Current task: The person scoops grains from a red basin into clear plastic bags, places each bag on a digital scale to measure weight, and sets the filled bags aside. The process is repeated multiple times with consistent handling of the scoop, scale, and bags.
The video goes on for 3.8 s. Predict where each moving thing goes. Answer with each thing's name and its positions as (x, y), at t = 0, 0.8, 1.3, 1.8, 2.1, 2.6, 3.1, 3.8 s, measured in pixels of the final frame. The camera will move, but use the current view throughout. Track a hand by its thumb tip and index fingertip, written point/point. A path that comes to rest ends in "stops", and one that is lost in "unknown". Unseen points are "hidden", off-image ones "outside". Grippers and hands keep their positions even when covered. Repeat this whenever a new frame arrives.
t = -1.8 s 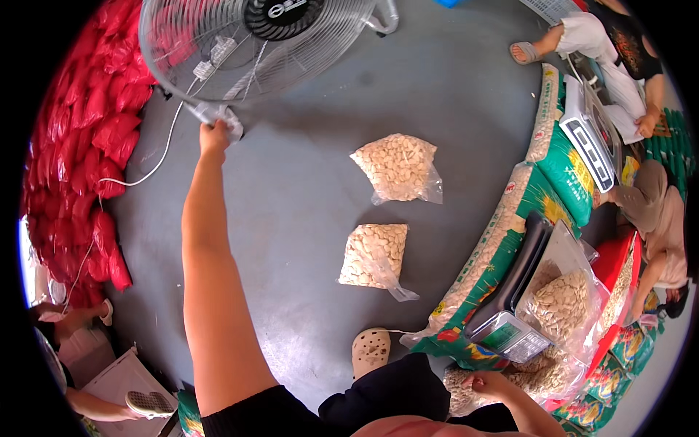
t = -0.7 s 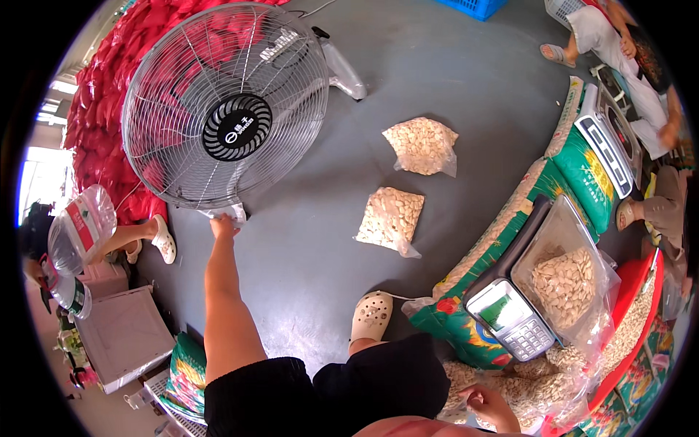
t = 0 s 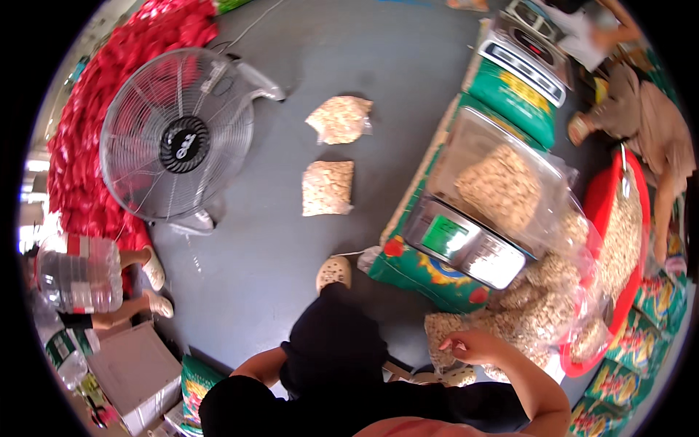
clear bag filled with seeds: (498, 188) (498, 188) (498, 188) (498, 188) (498, 188) (519, 188) (509, 196) (484, 180)
left hand: (321, 329)/(315, 329) (296, 301)/(293, 296) (435, 309)/(444, 301) (467, 227)/(480, 244) (527, 180)/(562, 184) (479, 170)/(482, 169) (498, 174)/(510, 178) (469, 204)/(481, 206)
right hand: (456, 351)/(443, 348) (502, 403)/(499, 394) (523, 365)/(533, 353) (526, 289)/(540, 274) (553, 191)/(552, 188) (576, 205)/(573, 188) (532, 182)/(531, 182) (502, 177)/(498, 167)

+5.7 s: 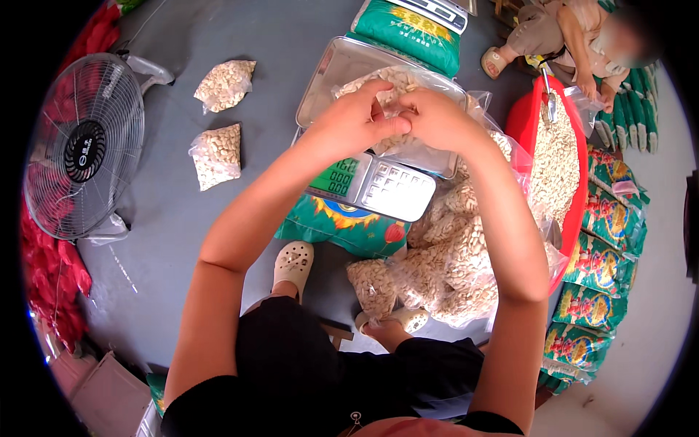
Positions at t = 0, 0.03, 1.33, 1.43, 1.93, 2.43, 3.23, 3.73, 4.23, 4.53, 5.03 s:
mostly empty clear plastic bag: hidden hidden (506, 306) (506, 306) (506, 306) (506, 305) (508, 323) (516, 269) (367, 241) (350, 264) (363, 254)
left hand: (402, 126)/(387, 92) (400, 123)/(386, 89) (322, 218)/(334, 217) (335, 229)/(342, 226) (424, 291)/(419, 282) (431, 288)/(426, 281) (457, 320)/(460, 314) (474, 289)/(465, 279) (320, 250)/(316, 229) (340, 241)/(345, 211) (312, 254)/(314, 251)
right hand: (403, 120)/(396, 117) (401, 117)/(390, 113) (517, 343)/(515, 345) (490, 338)/(489, 339) (492, 309)/(497, 307) (493, 306)/(494, 306) (495, 323)/(501, 322) (468, 289)/(480, 277) (435, 201)/(439, 182) (371, 210)/(377, 196) (415, 239)/(419, 236)

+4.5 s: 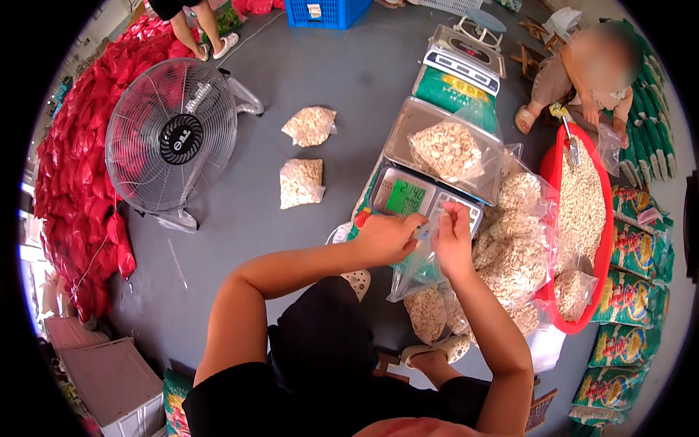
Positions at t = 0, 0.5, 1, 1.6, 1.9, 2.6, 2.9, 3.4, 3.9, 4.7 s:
mostly empty clear plastic bag: (418, 265) (425, 268) (428, 280) (408, 303) (412, 252) (404, 315) (406, 311) (419, 303) (423, 296) (415, 291)
left hand: (413, 243)/(420, 218) (385, 260)/(386, 258) (396, 243)/(396, 243) (405, 268)/(417, 252) (413, 226)/(422, 196) (406, 282)/(396, 282) (406, 282)/(397, 285) (407, 272)/(396, 279) (408, 266)/(398, 277) (422, 270)/(414, 279)
right hand: (440, 217)/(444, 208) (468, 255)/(471, 254) (453, 283)/(444, 282) (491, 155)/(497, 145) (442, 133)/(443, 138) (447, 149)/(448, 136) (442, 147)/(444, 126) (450, 134)/(450, 123) (470, 148)/(471, 135) (411, 294)/(412, 299)

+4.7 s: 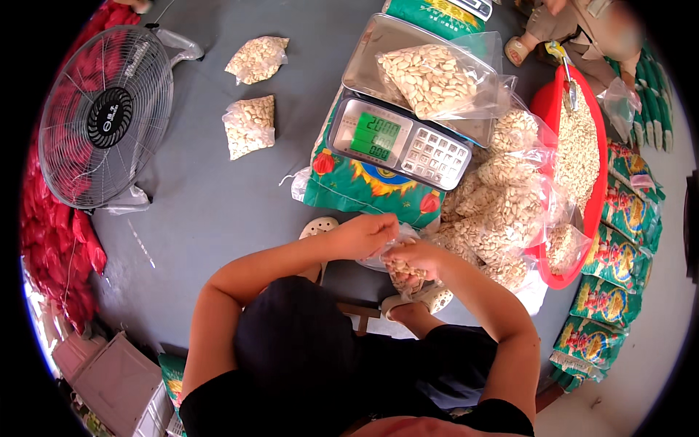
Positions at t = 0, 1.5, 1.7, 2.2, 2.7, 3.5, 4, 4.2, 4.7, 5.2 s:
mostly empty clear plastic bag: (388, 251) (379, 246) (372, 244) (375, 247) (380, 233) (386, 241) (374, 236) (382, 241) (364, 233) (372, 245)
left hand: (396, 229)/(386, 239) (376, 230)/(372, 237) (376, 235)/(372, 240) (380, 232)/(377, 240) (385, 223)/(384, 230) (375, 218)/(372, 226) (375, 221)/(371, 228) (378, 225)/(374, 231) stops
right hand: (384, 254)/(386, 258) (432, 94)/(427, 68) (425, 88)/(425, 64) (445, 56)/(450, 52) (434, 212)/(431, 210) (421, 200)/(421, 194) (488, 78)/(487, 50) (490, 80)/(486, 76) (437, 68)/(443, 56) (426, 59)/(440, 58)

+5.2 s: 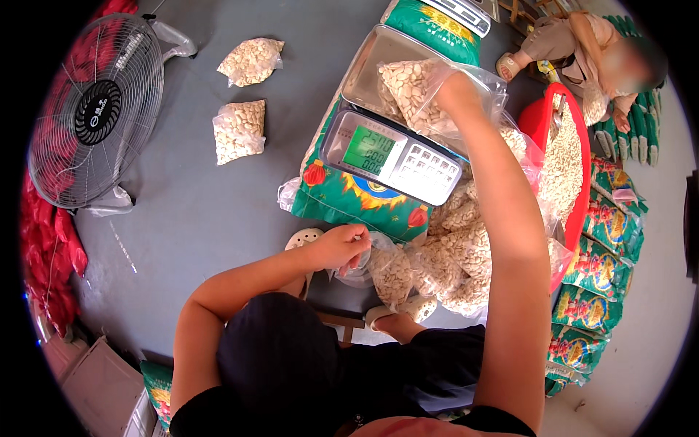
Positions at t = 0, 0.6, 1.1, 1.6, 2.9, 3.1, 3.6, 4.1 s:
clear bag filled with seeds: (415, 93) (415, 93) (415, 93) (415, 93) (415, 93) (415, 93) (415, 93) (444, 99)
mostly empty clear plastic bag: (364, 259) (370, 250) (379, 253) (371, 247) (377, 251) (375, 248) (367, 264) (355, 248)
left hand: (369, 243)/(365, 248) (371, 236)/(369, 243) (382, 235)/(379, 242) (374, 233)/(372, 238) (377, 234)/(374, 241) (377, 234)/(375, 241) (371, 245)/(368, 251) (443, 115)/(437, 77)
right hand: (427, 75)/(440, 75) (422, 230)/(419, 235) (367, 242)/(365, 254) (492, 132)/(475, 152) (517, 109)/(511, 87) (446, 202)/(434, 190) (442, 225)/(433, 232) (494, 100)/(488, 115)

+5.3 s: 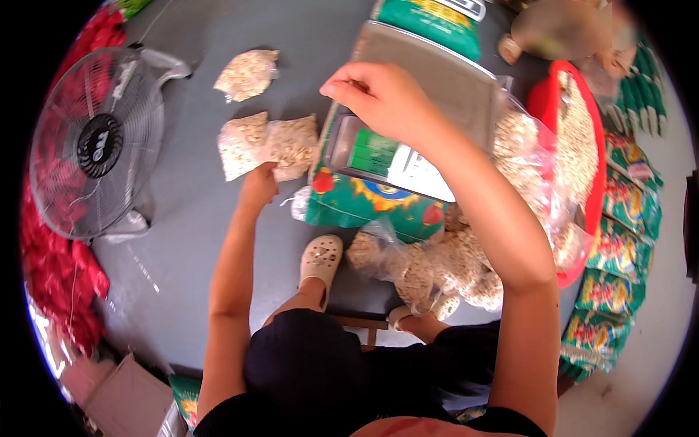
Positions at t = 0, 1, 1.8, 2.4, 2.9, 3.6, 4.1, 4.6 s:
mostly empty clear plastic bag: (374, 249) (374, 249) (374, 249) (371, 249) (383, 247) (377, 262) (368, 250) (364, 263)
clear bag filled with seeds: hidden (523, 245) (456, 92) (428, 88) stops
left hand: (270, 171)/(274, 165) (523, 229)/(524, 221) (454, 19)/(452, 21) (367, 254)/(346, 240) (376, 263)/(368, 258) (359, 269)/(367, 269) (352, 243)/(362, 251) (364, 254)/(376, 261)
right hand: (335, 88)/(337, 87) (551, 219)/(550, 224) (538, 119)/(527, 122) (418, 223)/(418, 227) (406, 238)/(411, 234) (363, 248)/(358, 247) (385, 244)/(377, 241) (460, 87)/(442, 77)

